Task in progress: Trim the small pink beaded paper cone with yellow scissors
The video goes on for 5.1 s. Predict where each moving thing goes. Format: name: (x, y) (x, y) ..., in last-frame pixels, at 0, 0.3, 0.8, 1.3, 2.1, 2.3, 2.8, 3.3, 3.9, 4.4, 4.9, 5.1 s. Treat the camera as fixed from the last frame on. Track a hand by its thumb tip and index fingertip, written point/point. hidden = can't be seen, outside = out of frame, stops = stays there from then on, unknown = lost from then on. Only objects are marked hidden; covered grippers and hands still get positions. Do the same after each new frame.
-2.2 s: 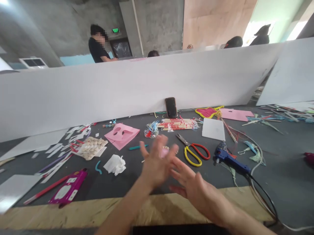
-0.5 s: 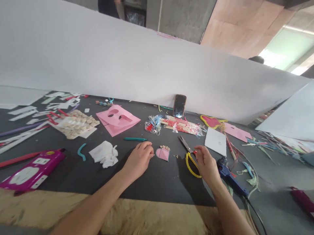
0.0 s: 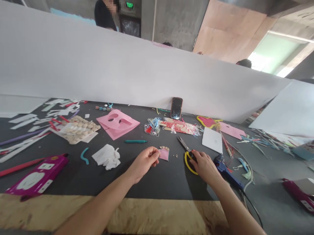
yellow and red handled scissors: (189, 153) (191, 153) (184, 157) (174, 169) (173, 173) stops
small thin wooden stick: (159, 151) (158, 152) (162, 151) (165, 147) (164, 148) (163, 148) (163, 148) hidden hidden hidden hidden hidden
right hand: (191, 158)/(190, 153) (194, 157)/(194, 152) (178, 165)/(184, 147) (172, 175)/(174, 157) (172, 175)/(170, 158) (172, 174)/(170, 158) (172, 174)/(171, 158) (170, 176)/(171, 157) (171, 174)/(171, 159) (170, 177)/(171, 157) (172, 173)/(171, 157) (171, 174)/(171, 158)

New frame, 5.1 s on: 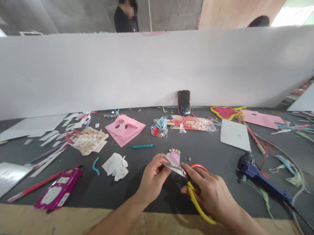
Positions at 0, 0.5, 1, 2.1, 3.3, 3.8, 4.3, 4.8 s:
right hand: (183, 185)/(183, 164) (183, 186)/(183, 164) (181, 193)/(183, 165) (184, 184)/(184, 165) (185, 184)/(183, 166) (184, 185)/(183, 167) (183, 189)/(184, 165) (187, 181)/(183, 163)

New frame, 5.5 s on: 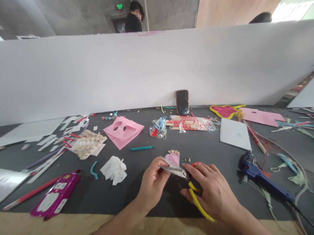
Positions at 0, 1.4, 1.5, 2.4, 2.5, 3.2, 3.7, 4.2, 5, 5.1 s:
left hand: (170, 167)/(171, 172) (173, 169)/(174, 173) (172, 169)/(172, 174) (172, 170)/(173, 176) (172, 170)/(173, 176) (170, 170)/(173, 177) (172, 170)/(172, 180) (173, 169)/(173, 173) stops
right hand: (185, 187)/(183, 167) (181, 187)/(183, 169) (180, 189)/(183, 169) (181, 190)/(184, 173) (182, 189)/(185, 175) (180, 190)/(183, 167) (182, 188)/(184, 173) (181, 187)/(184, 170) (181, 189)/(183, 171) (182, 188)/(184, 173)

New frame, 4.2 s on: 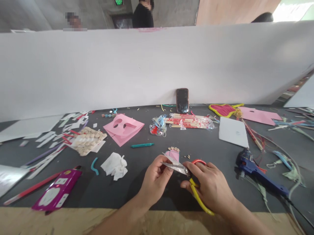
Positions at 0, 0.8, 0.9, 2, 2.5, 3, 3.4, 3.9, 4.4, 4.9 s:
yellow and red handled scissors: (190, 175) (190, 177) (190, 177) (195, 170) (192, 173) (190, 175) (190, 176) (190, 177) (190, 176) (191, 179)
left hand: (173, 165)/(174, 169) (172, 164)/(172, 171) (172, 165)/(172, 170) (163, 156)/(173, 157) (173, 165)/(175, 162) (171, 164)/(173, 169) (172, 164)/(174, 169) (172, 165)/(174, 170) stops
right hand: (181, 182)/(184, 166) (181, 184)/(183, 167) (182, 183)/(184, 169) (188, 171)/(189, 161) (184, 177)/(185, 163) (182, 180)/(182, 166) (180, 189)/(182, 165) (180, 195)/(181, 165) (183, 180)/(182, 166) (183, 182)/(184, 171)

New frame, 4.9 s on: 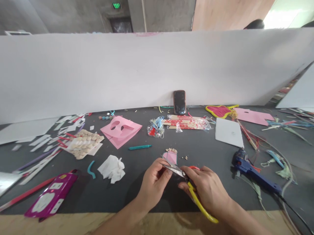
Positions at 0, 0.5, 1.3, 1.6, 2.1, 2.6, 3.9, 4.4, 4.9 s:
right hand: (180, 183)/(181, 172) (178, 187)/(180, 164) (179, 181)/(180, 169) (180, 181)/(181, 167) (178, 186)/(180, 164) (179, 184)/(180, 168) (178, 183)/(180, 169) (178, 182)/(182, 170) (177, 186)/(180, 164)

